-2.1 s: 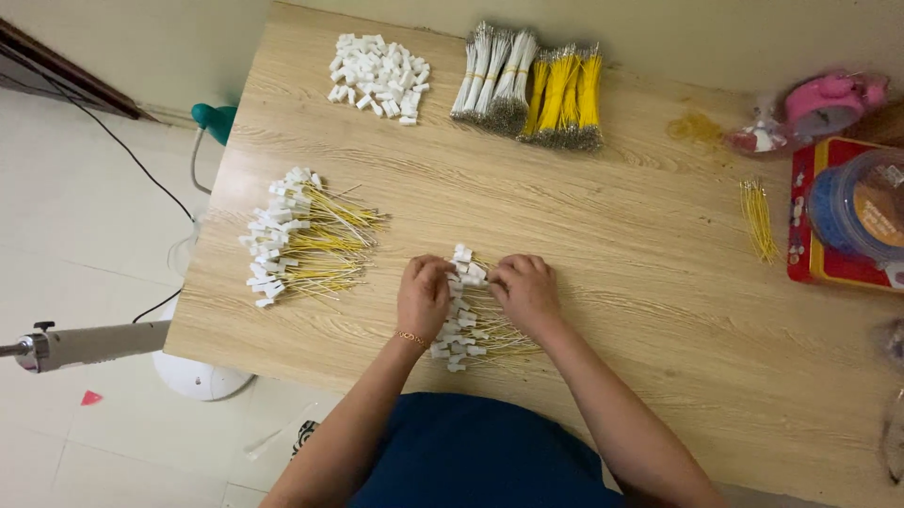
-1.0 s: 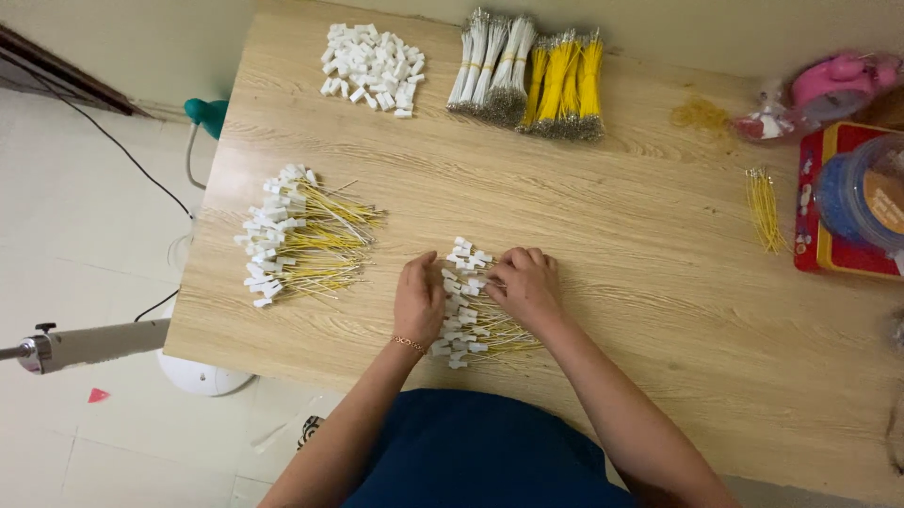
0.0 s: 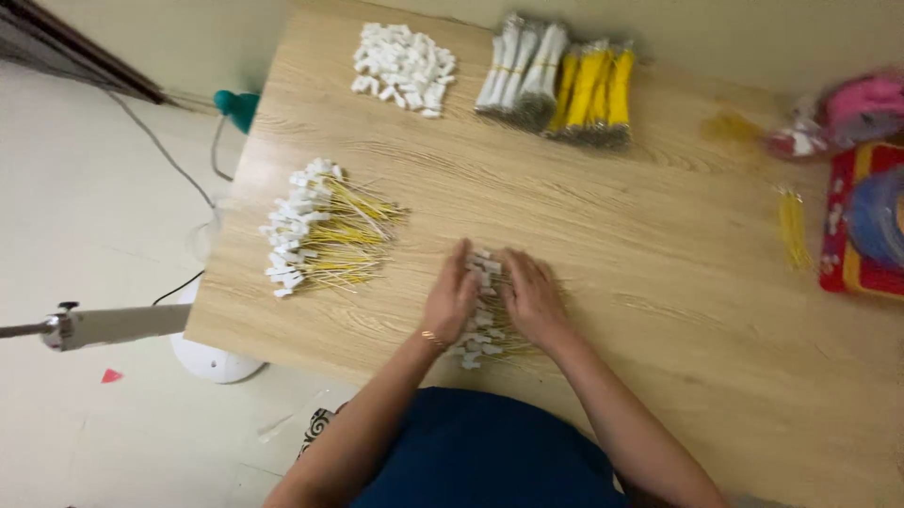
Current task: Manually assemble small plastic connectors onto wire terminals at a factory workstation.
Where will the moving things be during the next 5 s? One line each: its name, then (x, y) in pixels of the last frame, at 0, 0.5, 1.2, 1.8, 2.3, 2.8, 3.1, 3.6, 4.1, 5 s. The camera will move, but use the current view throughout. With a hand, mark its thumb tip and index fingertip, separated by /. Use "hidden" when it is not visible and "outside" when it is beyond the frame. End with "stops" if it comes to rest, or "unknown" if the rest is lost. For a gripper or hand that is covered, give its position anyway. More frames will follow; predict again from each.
small bunch of yellow and white wires with connectors: (487, 308) (488, 308) (487, 307) (450, 243) (328, 229) (325, 222) (321, 223) hidden hidden hidden
bundle of white wires: hidden hidden hidden hidden hidden hidden hidden hidden (514, 36) (553, 44)
left hand: (476, 275)/(464, 237) (451, 345)/(434, 301) (413, 332)/(394, 303) (252, 254)/(250, 237) (234, 217)/(260, 197) (314, 250)/(285, 198) (266, 215)/(269, 185) (262, 211)/(262, 186) (285, 223)/(250, 183) (367, 253)/(363, 219)
right hand: (506, 285)/(501, 247) (505, 351)/(518, 284) (520, 324)/(520, 320) (460, 287)/(470, 277) (363, 246)/(362, 240) (358, 260)/(360, 224) (352, 253)/(356, 242) (310, 242)/(318, 222) (418, 144)/(417, 143) (567, 75)/(571, 82)

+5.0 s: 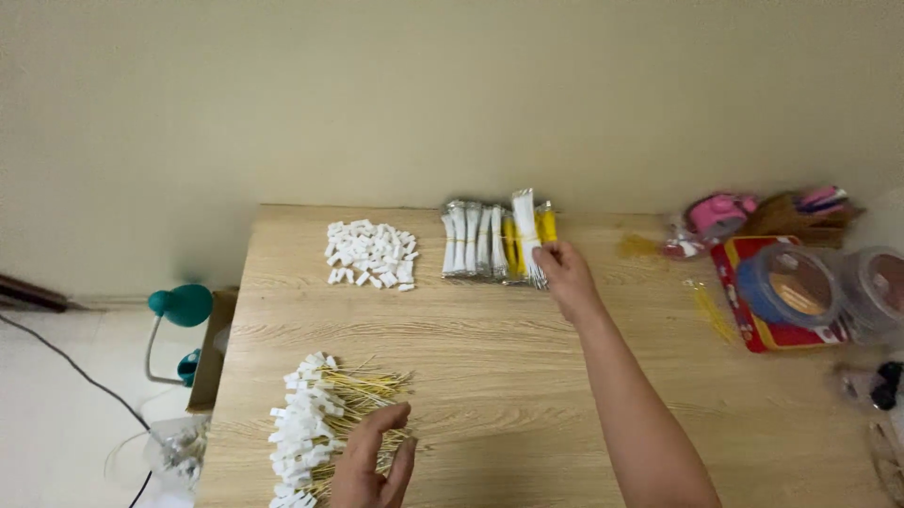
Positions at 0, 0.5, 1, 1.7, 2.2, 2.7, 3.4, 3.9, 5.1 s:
bundle of white wires: (528, 237) (549, 249) (535, 198) (595, 198) (591, 296) (619, 382) (613, 491) (626, 502) (613, 499)
bundle of white wires: hidden (520, 251) (496, 193) (494, 225) (500, 223) (491, 233) stops
left hand: (412, 445)/(404, 412) (479, 433)/(470, 397) (517, 198)/(502, 215) (509, 248)/(500, 245) (505, 257)/(496, 225) (589, 380)/(595, 374) (594, 482)/(599, 439) (612, 497)/(602, 437) (569, 501)/(589, 438)
right hand: (537, 252)/(536, 252) (546, 260)/(542, 259) (525, 221)/(519, 221) (563, 220)/(558, 207) (568, 314)/(562, 299) (609, 414)/(588, 360) (596, 456)/(596, 450) (599, 462)/(601, 462) (623, 391)/(606, 393)

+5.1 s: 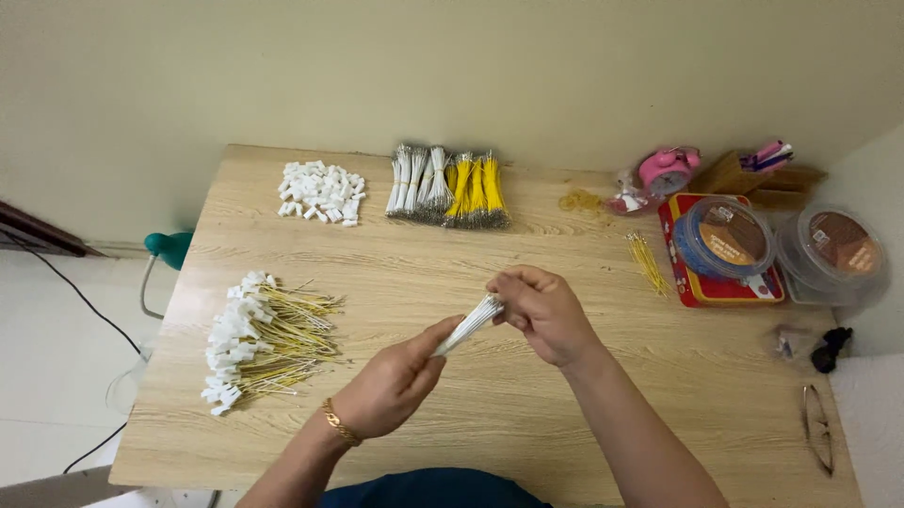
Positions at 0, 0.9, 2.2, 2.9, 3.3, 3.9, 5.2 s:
bundle of white wires: (452, 340) (421, 302) (421, 302) (427, 316) (438, 302) (439, 318) (440, 363)
left hand: (438, 366)/(463, 318) (427, 312)/(428, 273) (430, 309)/(433, 283) (424, 324)/(438, 279) (444, 319)/(444, 279) (431, 330)/(440, 278) (439, 383)/(450, 356)
right hand: (502, 283)/(489, 286) (439, 323)/(442, 328) (463, 323)/(461, 332) (454, 322)/(448, 312) (477, 325)/(472, 326) (456, 328)/(446, 318) (518, 320)/(515, 322)

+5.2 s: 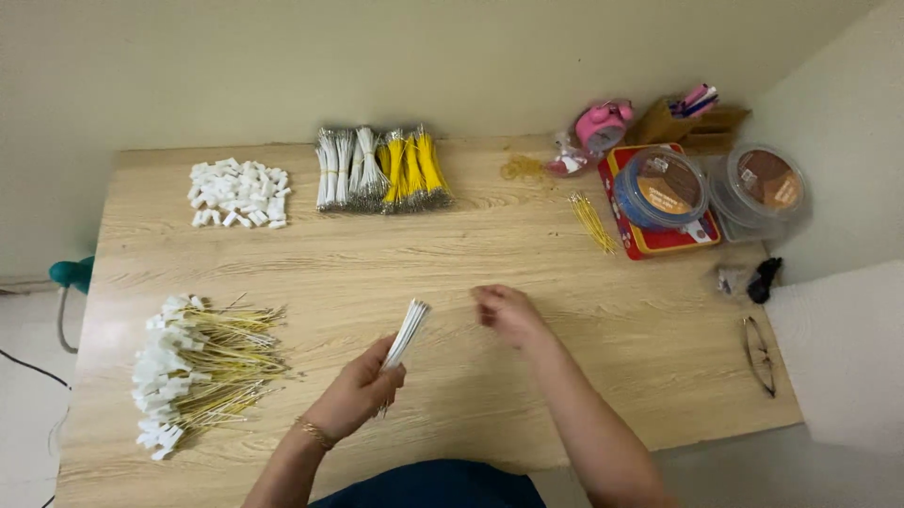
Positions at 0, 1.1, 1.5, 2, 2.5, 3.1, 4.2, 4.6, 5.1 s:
bundle of white wires: (397, 353) (428, 331) (443, 342) (424, 354) stops
pile of white plastic connectors: (239, 193) (239, 193) (239, 193) (239, 193) (233, 182) (249, 192) (357, 267) (338, 236) (379, 277)
left hand: (401, 372)/(410, 340) (426, 338)/(419, 320) (415, 354)/(399, 307) (202, 225)/(169, 214) (218, 193)/(187, 174) (235, 184)/(234, 162) (337, 231)/(331, 220) (258, 165)/(259, 155) (346, 253)/(353, 247)
right hand: (479, 291)/(476, 292) (435, 345)/(429, 305) (441, 355)/(434, 336) (281, 282)/(278, 228) (250, 198)/(266, 163) (240, 181)/(236, 162) (361, 245)/(351, 239) (299, 232)/(291, 220) (353, 279)/(353, 268)

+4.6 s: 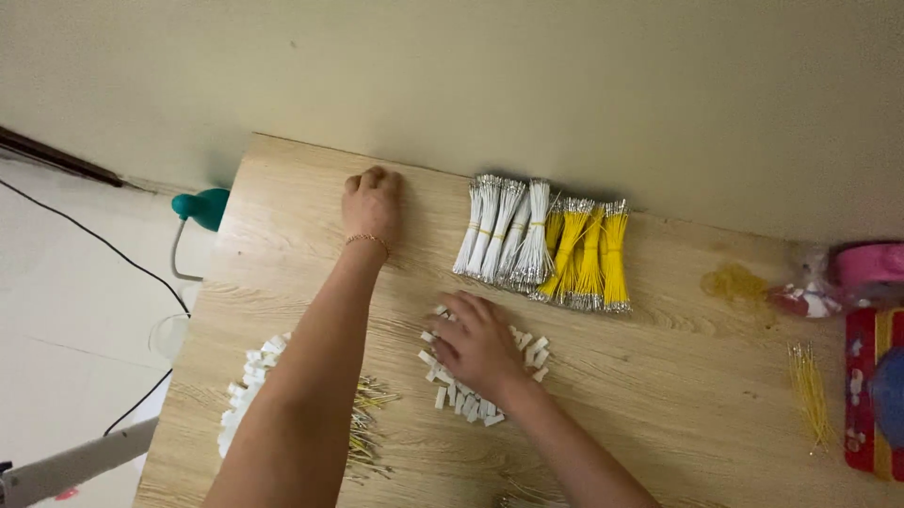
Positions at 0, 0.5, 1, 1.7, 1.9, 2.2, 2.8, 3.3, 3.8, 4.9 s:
large pile of yellow and white wires with connectors: (304, 409) (304, 409) (304, 409) (319, 291) (333, 239) (343, 225) stops
pile of white plastic connectors: (480, 367) (509, 405) (518, 417) stops
single white plastic connector: hidden hidden hidden hidden hidden hidden hidden (437, 455) outside outside
left hand: (394, 195)/(398, 181) (473, 348)/(482, 339) outside (338, 337)/(313, 314) (364, 279)/(332, 261) (368, 292)/(342, 259) (445, 376)/(452, 358) (428, 469)/(435, 427) outside outside
right hand: (432, 336)/(426, 318) (475, 393)/(477, 373) (323, 464)/(333, 362) (353, 309)/(352, 261) (370, 250)/(366, 206) (436, 261)/(431, 230) outside/(555, 505) outside outside outside/(524, 482)

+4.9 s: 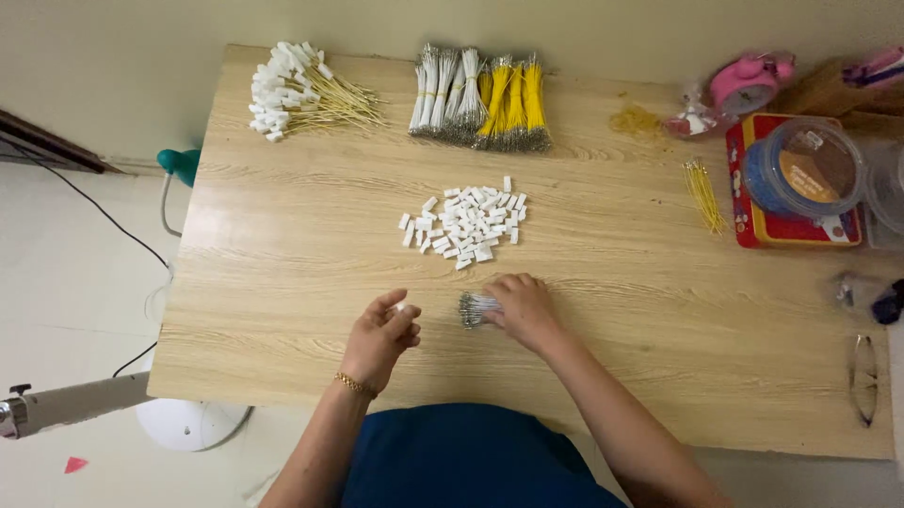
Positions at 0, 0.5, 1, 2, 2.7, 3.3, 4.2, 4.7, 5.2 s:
bundle of white wires: (497, 308) (505, 318) (603, 290) (617, 301) stops
pile of white plastic connectors: (468, 223) (468, 223) (468, 223) (452, 221) (401, 243) (379, 253) stops
single white plastic connector: (401, 308) (413, 314) (419, 316) hidden hidden hidden (443, 217) (448, 208) (449, 221)
small handful of white wires: hidden hidden hidden (621, 263) (631, 243) (512, 227) (518, 211) (510, 233) (503, 241)
left hand: (410, 312)/(403, 293) (419, 316)/(416, 307) (420, 321)/(425, 313) (528, 223)/(531, 214) (463, 250)/(458, 235) (459, 202)/(457, 197) (430, 205)/(445, 194) (428, 213)/(430, 193) (428, 228)/(438, 205)
right hand: (488, 315)/(486, 290) (485, 325)/(485, 303) (597, 282)/(602, 274) (623, 270)/(622, 263) (621, 243)/(625, 241) (503, 227)/(499, 232) (490, 217)/(494, 214) (484, 242)/(488, 236) (482, 256)/(481, 236)

